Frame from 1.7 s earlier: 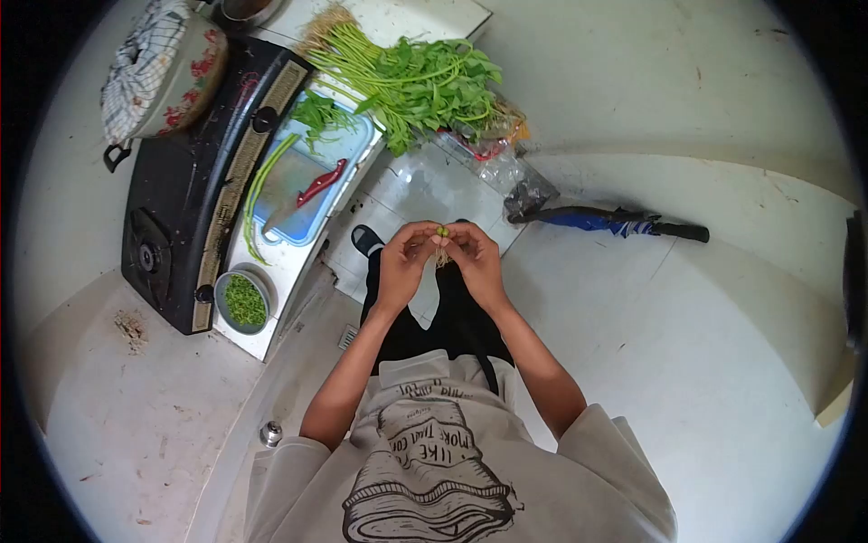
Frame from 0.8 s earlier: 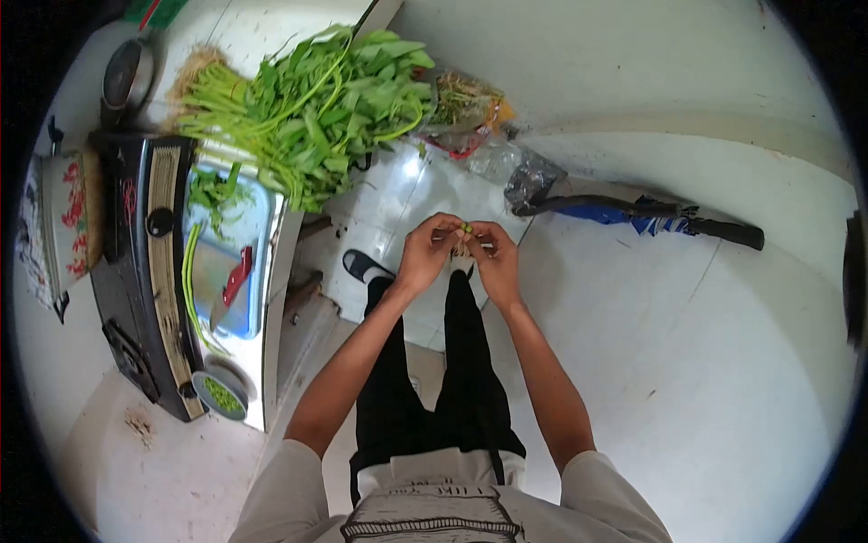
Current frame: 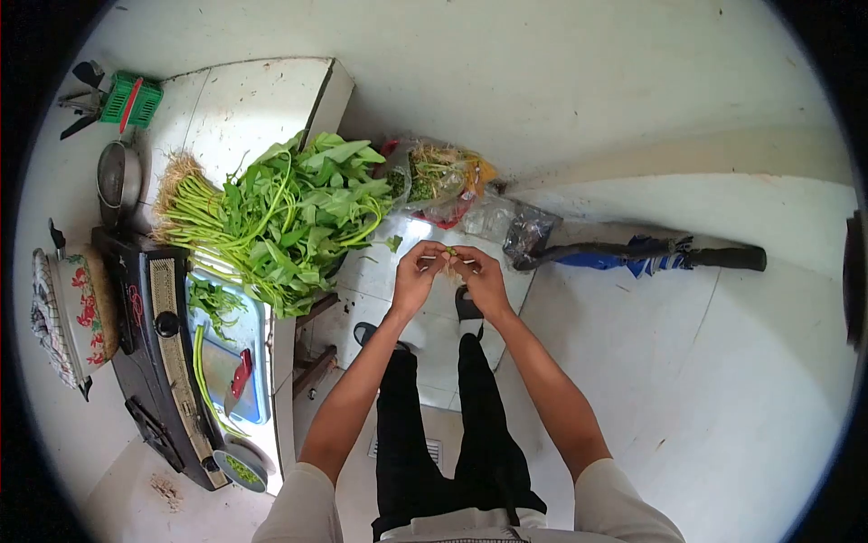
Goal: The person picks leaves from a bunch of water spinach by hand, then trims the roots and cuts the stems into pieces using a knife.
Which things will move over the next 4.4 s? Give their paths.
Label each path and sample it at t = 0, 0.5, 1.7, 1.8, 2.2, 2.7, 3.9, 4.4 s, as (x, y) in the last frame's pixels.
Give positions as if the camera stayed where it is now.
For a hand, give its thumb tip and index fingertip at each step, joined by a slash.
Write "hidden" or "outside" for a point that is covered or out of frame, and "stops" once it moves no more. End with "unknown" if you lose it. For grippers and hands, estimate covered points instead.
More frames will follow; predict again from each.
water spinach root ends: (450, 262) (435, 196) hidden hidden hidden hidden hidden hidden
bare green water spinach stems: (201, 380) (201, 380) (201, 380) (201, 380) (201, 380) (201, 380) (207, 394) (205, 399)
left hand: (445, 254)/(445, 248) (431, 188)/(427, 181) (347, 385)/(355, 370) (327, 392)/(334, 377) (262, 432)/(268, 417) (207, 431)/(213, 419) (199, 445)/(203, 434) (183, 445)/(182, 436)
right hand: (450, 259)/(451, 251) (437, 190)/(438, 178) (384, 383)/(380, 377) (359, 388)/(354, 382) (280, 417)/(274, 411) (226, 408)/(226, 405) (190, 368)/(180, 364) (197, 384)/(191, 381)

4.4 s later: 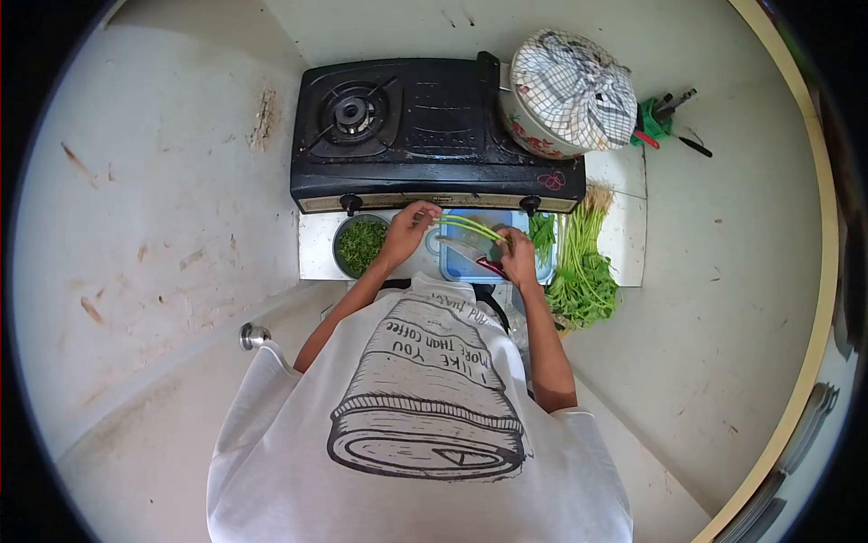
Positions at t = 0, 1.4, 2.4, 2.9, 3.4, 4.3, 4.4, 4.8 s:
bare green water spinach stems: (454, 220) (482, 230) (465, 247) (440, 228) (463, 224) (467, 229) stops
red-handled kitchen knife: (479, 261) (479, 261) (479, 261) (474, 256) (499, 274) (498, 267) (490, 261) (483, 259)
left hand: (434, 215)/(439, 211) (483, 240)/(482, 249) (470, 259)/(463, 271) (437, 240)/(435, 251) (458, 233)/(455, 243) (456, 239)/(462, 226) stops
right hand: (502, 242)/(502, 234) (554, 240)/(555, 223) (539, 245)/(535, 236) (485, 272)/(491, 255) (511, 294)/(514, 283) (503, 282)/(509, 274) (497, 281)/(504, 278) (489, 277)/(497, 281)

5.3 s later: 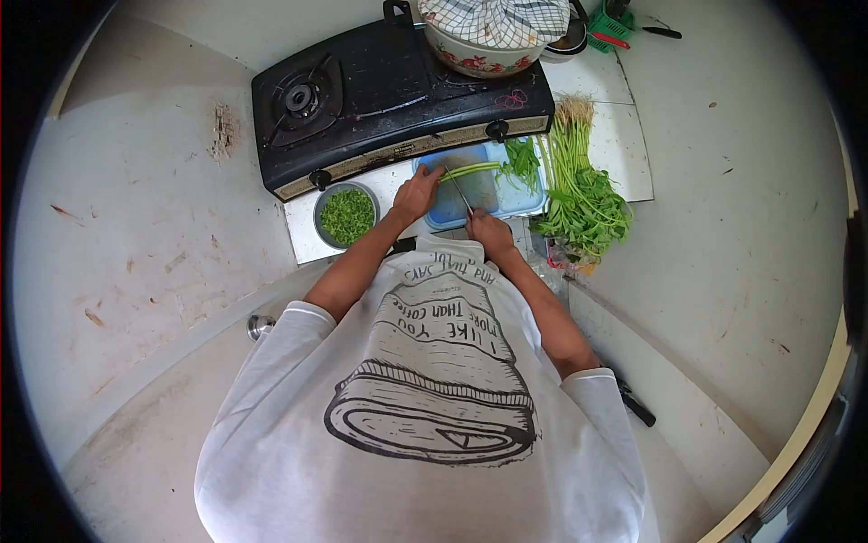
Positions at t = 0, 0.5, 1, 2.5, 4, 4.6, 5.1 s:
red-handled kitchen knife: (465, 201) (462, 197) (499, 197) (499, 193) (495, 190) (495, 191) (465, 199)
right hand: (467, 217)/(479, 221) (465, 213)/(478, 215) (497, 214)/(507, 216) (498, 209)/(507, 212) (493, 208)/(503, 209) (494, 207)/(504, 209) (468, 216)/(478, 216)

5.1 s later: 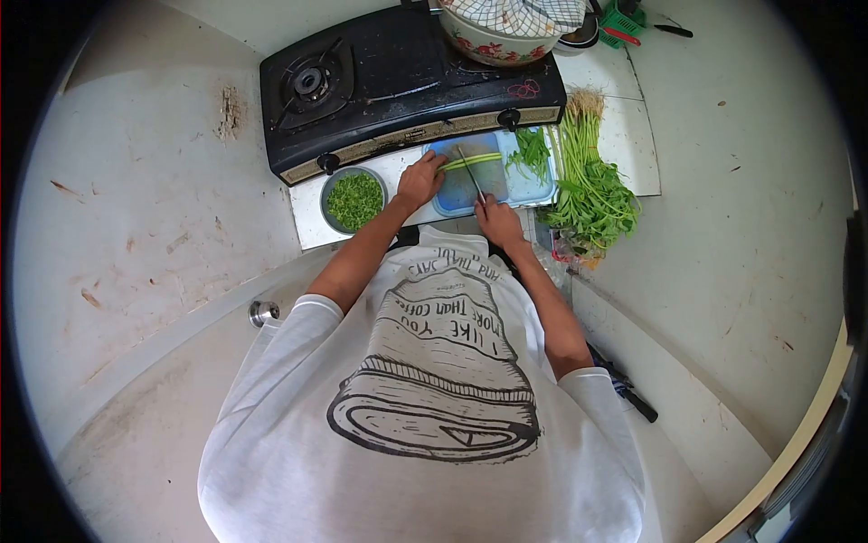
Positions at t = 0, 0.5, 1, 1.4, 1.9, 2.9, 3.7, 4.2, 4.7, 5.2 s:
bare green water spinach stems: (454, 164) (451, 165) (451, 166) (451, 165) (451, 164) (491, 176) (478, 184) (471, 168) stops
red-handled kitchen knife: (476, 186) (465, 192) (460, 185) (461, 187) (461, 185) (524, 155) (515, 157) (508, 152) (508, 154) (510, 167)
left hand: (443, 173)/(445, 163) (440, 175)/(444, 162) (441, 174)/(445, 162) (441, 175)/(443, 163) (441, 174)/(445, 162) (500, 188)/(505, 171) (461, 190)/(462, 191) (451, 177)/(450, 169) stops
right hand: (477, 203)/(488, 204) (463, 208)/(476, 210) (459, 202)/(471, 206) (461, 205)/(473, 208) (461, 206)/(473, 206) (511, 177)/(510, 177) (509, 175)/(509, 174) (500, 168)/(502, 168) (499, 166)/(505, 166) (505, 178)/(514, 174)

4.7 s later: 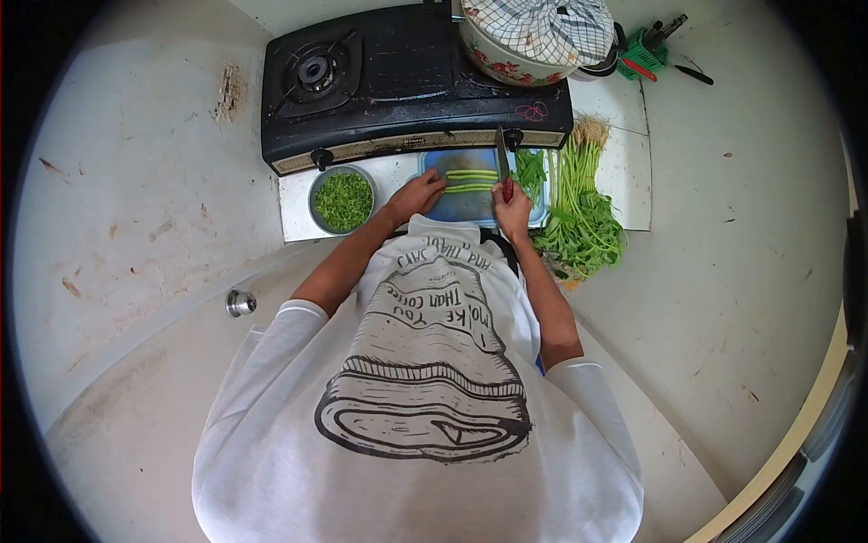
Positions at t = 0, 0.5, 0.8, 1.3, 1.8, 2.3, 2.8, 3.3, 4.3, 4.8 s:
red-handled kitchen knife: (505, 174) (506, 189) (465, 209) (452, 215) (451, 216) (447, 203) (449, 207) (448, 201) (511, 257) (506, 242)
left hand: (442, 193)/(444, 188) (441, 193)/(442, 188) (442, 193)/(441, 188) (441, 193)/(443, 186) (441, 192)/(443, 185) (441, 192)/(442, 187) (442, 192)/(442, 187) (438, 193)/(438, 188) (481, 217)/(487, 210) (458, 173)/(460, 162)
right hand: (494, 185)/(500, 186) (498, 199)/(508, 196) (465, 227)/(473, 230) (449, 232)/(460, 237) (448, 235)/(460, 239) (444, 220)/(455, 226) (445, 228)/(456, 233) (446, 217)/(458, 221) (504, 260)/(508, 264) (504, 256)/(508, 261)

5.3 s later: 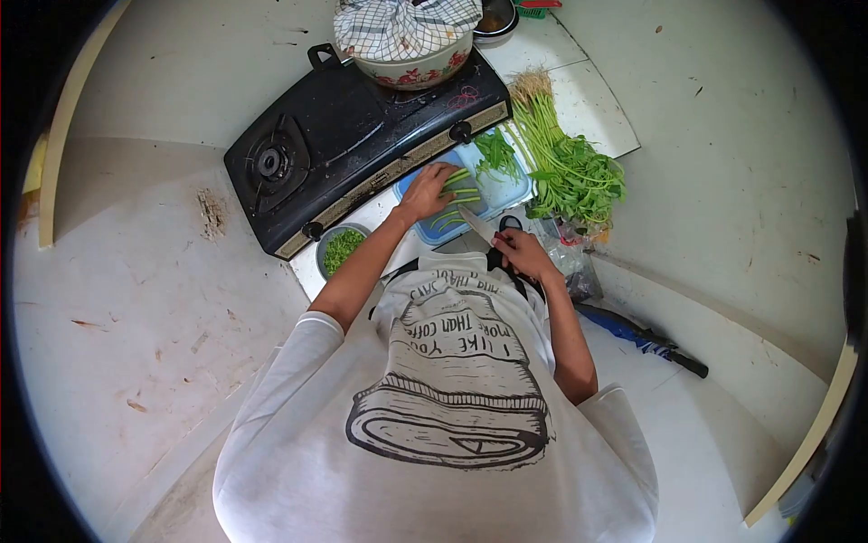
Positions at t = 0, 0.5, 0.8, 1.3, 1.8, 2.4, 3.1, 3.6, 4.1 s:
bare green water spinach stems: (454, 186) (453, 184) (451, 182) (450, 178) (499, 173) (516, 179) (524, 178) (508, 187) (508, 187)
red-handled kitchen knife: (487, 233) (480, 221) (479, 217) (475, 206) (519, 207) (533, 212) (548, 214) (552, 214) (508, 210)
left hand: (452, 195)/(458, 170) (444, 189)/(452, 175) (443, 191)/(449, 175) (445, 189)/(448, 172) (492, 184)/(498, 167) (506, 192)/(513, 174) (508, 201)/(520, 181) (484, 192)/(480, 177) (461, 223)/(457, 204)
right hand: (495, 241)/(496, 244) (485, 229)/(486, 233) (482, 221)/(484, 226) (480, 209)/(479, 213) (523, 215)/(520, 215) (537, 216)/(534, 220) (555, 218)/(551, 221) (560, 218)/(558, 225) (517, 214)/(515, 215)

